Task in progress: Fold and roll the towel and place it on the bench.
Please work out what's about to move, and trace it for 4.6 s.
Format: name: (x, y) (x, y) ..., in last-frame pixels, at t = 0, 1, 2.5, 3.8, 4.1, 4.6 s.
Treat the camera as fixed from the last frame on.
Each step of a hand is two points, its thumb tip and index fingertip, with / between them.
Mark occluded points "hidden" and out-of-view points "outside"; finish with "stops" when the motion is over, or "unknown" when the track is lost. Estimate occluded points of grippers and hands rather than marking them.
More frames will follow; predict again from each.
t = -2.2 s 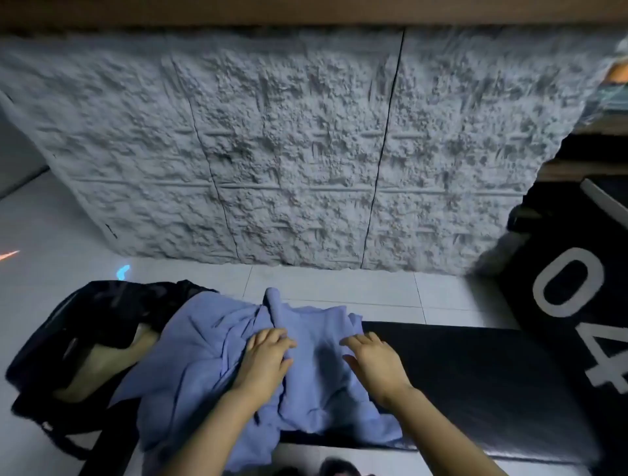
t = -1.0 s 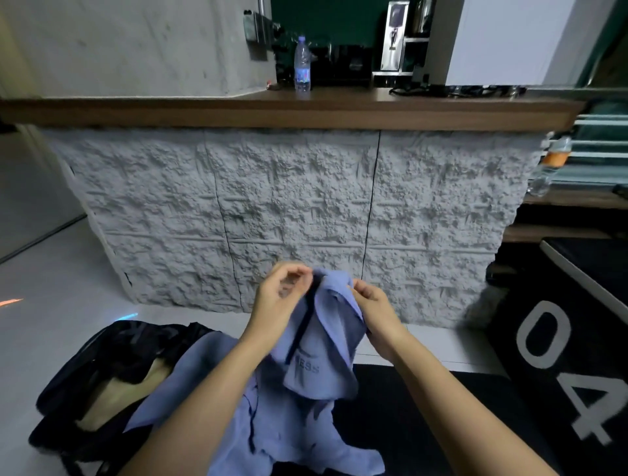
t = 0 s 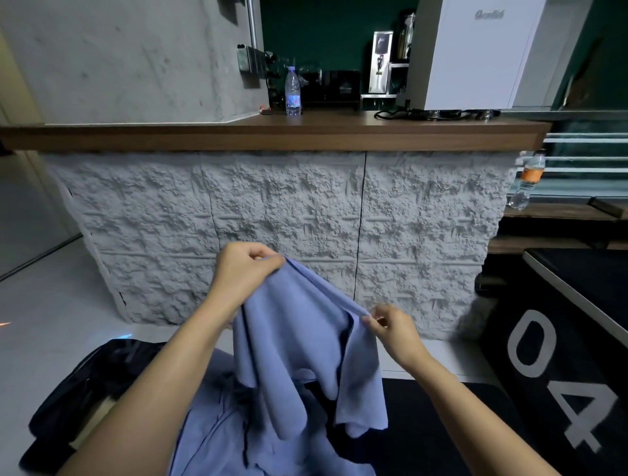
blue towel with Yoga Fitness print: (306, 343) (298, 336) (339, 348) (313, 346) (326, 302) (334, 350)
left hand: (282, 259)/(282, 263) (295, 272)/(292, 279) (324, 295)/(320, 290) (235, 253)/(243, 258) (236, 264)/(239, 260) (253, 282)/(254, 281)
right hand: (363, 320)/(370, 328) (377, 319)/(379, 318) (344, 299)/(346, 298) (395, 331)/(411, 336) (418, 278)/(417, 270) (399, 280)/(410, 289)

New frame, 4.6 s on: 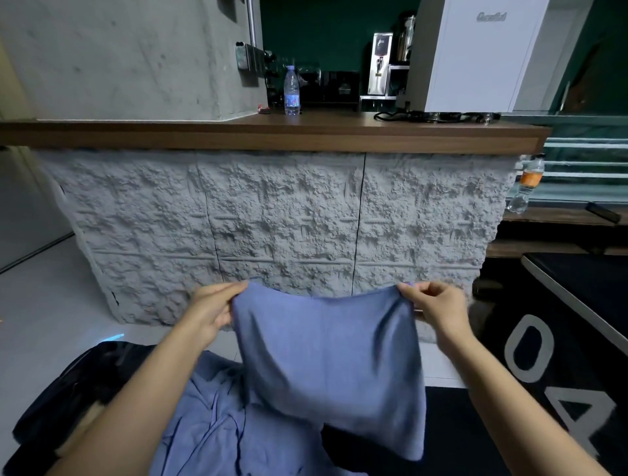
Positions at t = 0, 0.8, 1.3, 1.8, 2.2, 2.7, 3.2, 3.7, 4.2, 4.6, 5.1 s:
blue towel with Yoga Fitness print: (332, 358) (352, 354) (377, 356) (400, 412) (399, 375) (393, 433) (395, 463) (394, 462) (396, 465) (397, 463) (391, 453)
left hand: (248, 286)/(249, 285) (340, 299)/(348, 289) (332, 327)/(337, 320) (358, 336)/(360, 330) (364, 405)/(369, 403) (375, 462)/(376, 432) (362, 410)/(362, 416) (357, 401)/(358, 398) (381, 440)/(383, 419) (375, 438)/(379, 419) (377, 453)/(377, 409)
right hand: (399, 285)/(410, 295) (373, 343)/(371, 300) (410, 344)/(420, 343) (434, 347)/(440, 346) (441, 427)/(439, 419) (416, 459)/(405, 429) (430, 424)/(430, 421) (418, 393)/(414, 397) (419, 403)/(428, 397) (421, 397)/(424, 379) (397, 453)/(404, 440)

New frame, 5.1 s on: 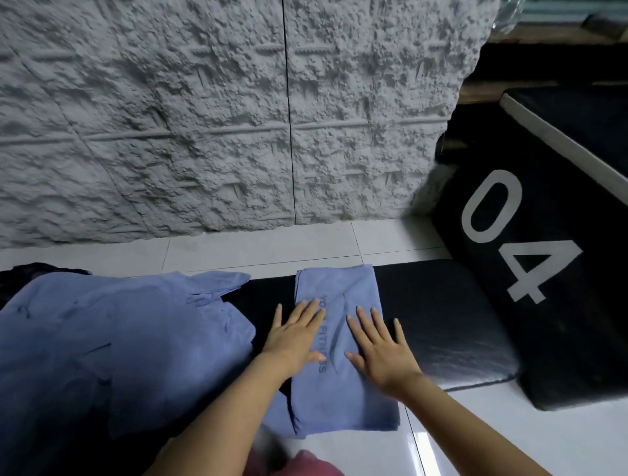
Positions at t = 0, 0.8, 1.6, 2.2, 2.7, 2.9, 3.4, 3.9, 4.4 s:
blue towel with Yoga Fitness print: (341, 345) (324, 314) (322, 307) (318, 307) (316, 304) (317, 303) (317, 318) (324, 323) (324, 317)
left hand: (323, 350)/(322, 302) (317, 362)/(312, 334) (296, 335)/(296, 327) (285, 328)/(278, 323) (288, 335)/(292, 317) (286, 325)/(282, 313) (299, 329)/(295, 322) (289, 325)/(283, 319) (304, 356)/(305, 363)
right hand: (347, 346)/(356, 327) (364, 360)/(351, 349) (364, 355)/(357, 338) (361, 330)/(369, 323) (359, 345)/(348, 321) (360, 328)/(368, 310) (359, 344)/(358, 334) (368, 325)/(381, 313) (336, 322)/(350, 303)

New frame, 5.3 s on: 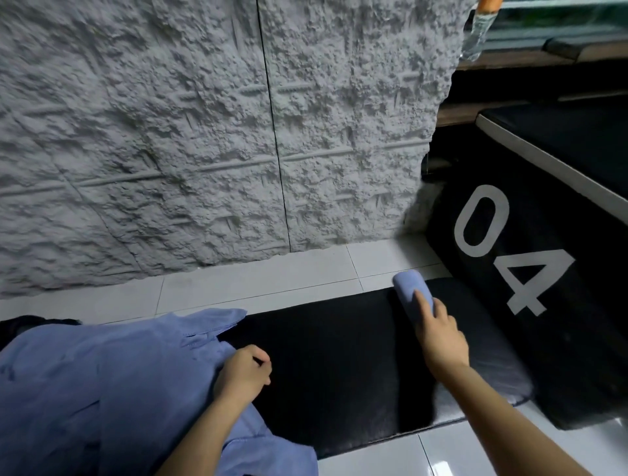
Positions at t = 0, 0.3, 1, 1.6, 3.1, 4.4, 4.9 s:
blue towel with Yoga Fitness print: (414, 297) (452, 293) (493, 345) stops
plain blue towel: (157, 393) (157, 393) (157, 393) (95, 415) (78, 450) outside (153, 423)
left hand: (265, 363)/(270, 363) (272, 355)/(277, 355) (158, 398)/(163, 382) (112, 314)/(103, 318) (81, 210)/(91, 233) (54, 193)/(61, 196) (27, 422)/(22, 434)
right hand: (424, 324)/(419, 292) (459, 319)/(458, 290) (287, 355)/(287, 319) (133, 333)/(131, 334) (185, 254)/(182, 247) (106, 233)/(115, 235) (286, 138)/(288, 145)

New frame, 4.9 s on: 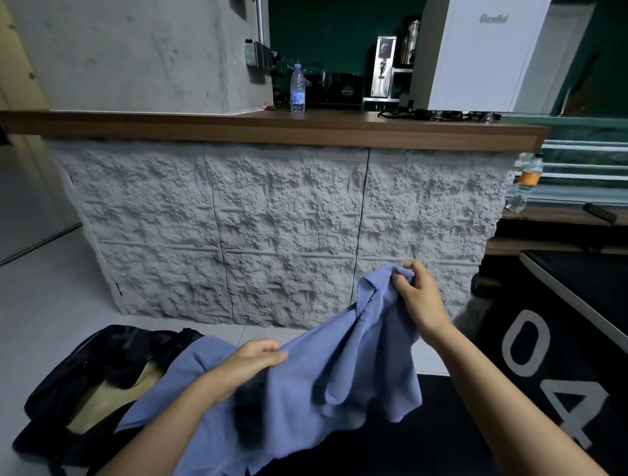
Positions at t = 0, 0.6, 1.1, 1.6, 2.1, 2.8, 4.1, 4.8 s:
plain blue towel: (339, 368) (318, 366) (345, 374) (329, 372) (322, 344) (334, 331) (335, 352) (351, 383)
left hand: (291, 359)/(282, 365) (290, 298)/(294, 287) (313, 288)/(310, 277) (336, 284)/(328, 279) (264, 239)/(255, 233) (252, 290)/(252, 281) (320, 301)/(325, 292) (316, 314)/(320, 306)
right hand: (393, 276)/(394, 279) (366, 287)/(370, 288) (335, 286)/(340, 297) (337, 280)/(345, 292) (380, 357)/(403, 365) (420, 300)/(420, 301) (372, 345)/(381, 343) (394, 333)/(394, 318)

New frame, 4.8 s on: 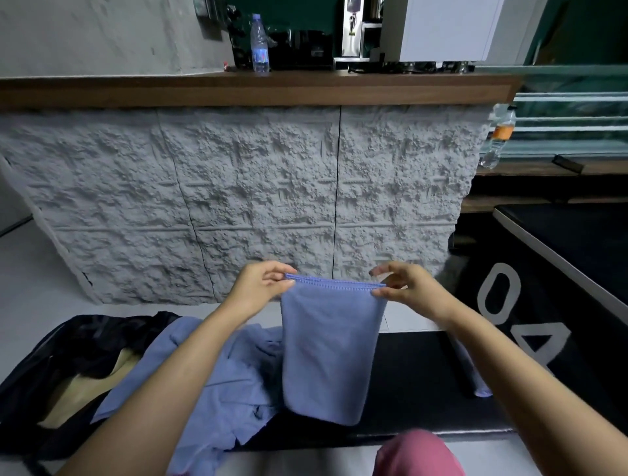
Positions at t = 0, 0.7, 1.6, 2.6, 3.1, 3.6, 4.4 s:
plain blue towel: (331, 348) (358, 337) (359, 361) (360, 364) (361, 366) (361, 366) (360, 377)
left hand: (291, 283)/(294, 274) (327, 361)/(329, 359) (335, 406)/(333, 394) (333, 398)/(337, 386) (331, 378)/(325, 372) (332, 397)/(340, 374) (341, 386)/(340, 374)
right hand: (373, 294)/(372, 280) (390, 367)/(390, 365) (387, 408)/(383, 390) (389, 415)/(383, 393) (389, 386)/(398, 385) (389, 409)/(384, 380) (389, 386)/(386, 382)

